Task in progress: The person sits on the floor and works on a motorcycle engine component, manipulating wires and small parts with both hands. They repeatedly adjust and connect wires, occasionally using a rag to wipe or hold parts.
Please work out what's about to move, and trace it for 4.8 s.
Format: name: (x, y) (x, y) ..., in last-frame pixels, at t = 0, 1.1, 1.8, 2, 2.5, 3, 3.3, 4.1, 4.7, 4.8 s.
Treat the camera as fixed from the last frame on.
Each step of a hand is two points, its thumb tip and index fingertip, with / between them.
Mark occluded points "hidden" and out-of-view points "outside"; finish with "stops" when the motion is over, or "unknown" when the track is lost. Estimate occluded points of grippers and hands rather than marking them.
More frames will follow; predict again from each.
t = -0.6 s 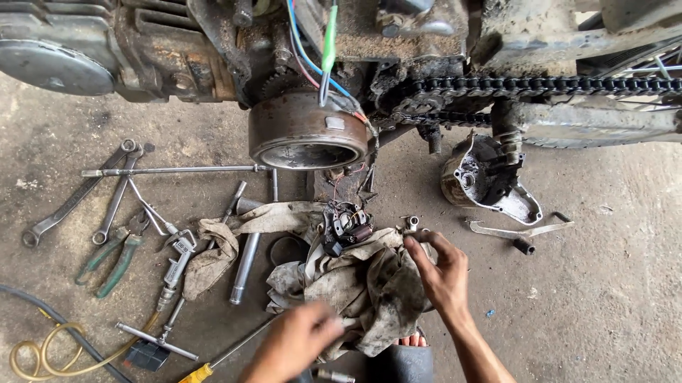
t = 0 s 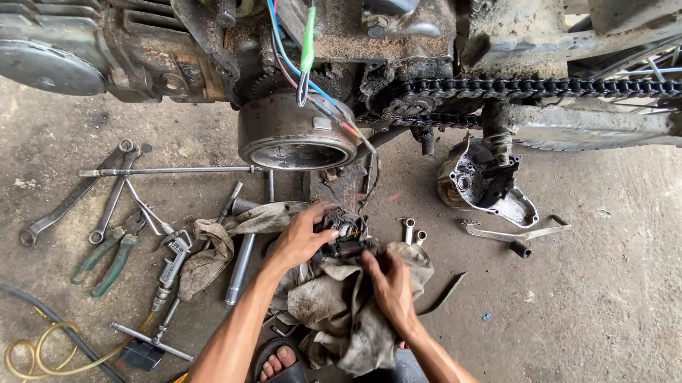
sleeved wiring harness with coloured wires: (364, 141) (363, 148) (363, 154) (362, 155) (361, 156) (360, 156) (363, 156) (366, 149) stops
left hand: (339, 233)/(335, 205) (338, 207)/(338, 197) (324, 202)/(326, 197) (327, 203)/(328, 198) (330, 197)/(335, 192) (340, 202)/(346, 191) (342, 205)/(345, 197) (331, 194)/(333, 194) (337, 208)/(335, 213) (339, 205)/(335, 213)
right hand: (366, 254)/(367, 263) (355, 213)/(359, 214) (369, 221)/(370, 215) (361, 213)/(362, 203) (361, 209)/(361, 200) (356, 206)/(358, 201) (358, 204)/(359, 202) (362, 205)/(362, 204) (357, 205)/(358, 202) (356, 206)/(356, 202)

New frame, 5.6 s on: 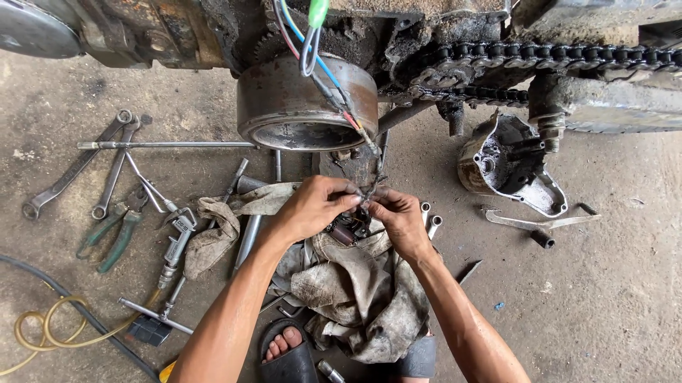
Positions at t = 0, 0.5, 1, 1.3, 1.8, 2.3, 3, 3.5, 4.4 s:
sleeved wiring harness with coloured wires: (371, 144) (371, 146) (375, 144) (376, 144) (368, 145) (361, 151) (374, 147) (389, 145) (426, 135)
left hand: (356, 199)/(360, 199) (348, 195)/(349, 192) (345, 189)/(345, 185) (347, 188)/(350, 184) (349, 188)/(348, 187) (349, 194)/(349, 192) (340, 189)/(341, 184) (341, 188)/(343, 184) (344, 187)/(346, 190)
right hand: (358, 199)/(357, 194) (360, 194)/(361, 195) (358, 195)/(355, 181) (361, 200)/(361, 177) (359, 193)/(379, 177) (363, 202)/(383, 195) (359, 191)/(359, 185) (351, 192)/(354, 190) (365, 203)/(372, 206)

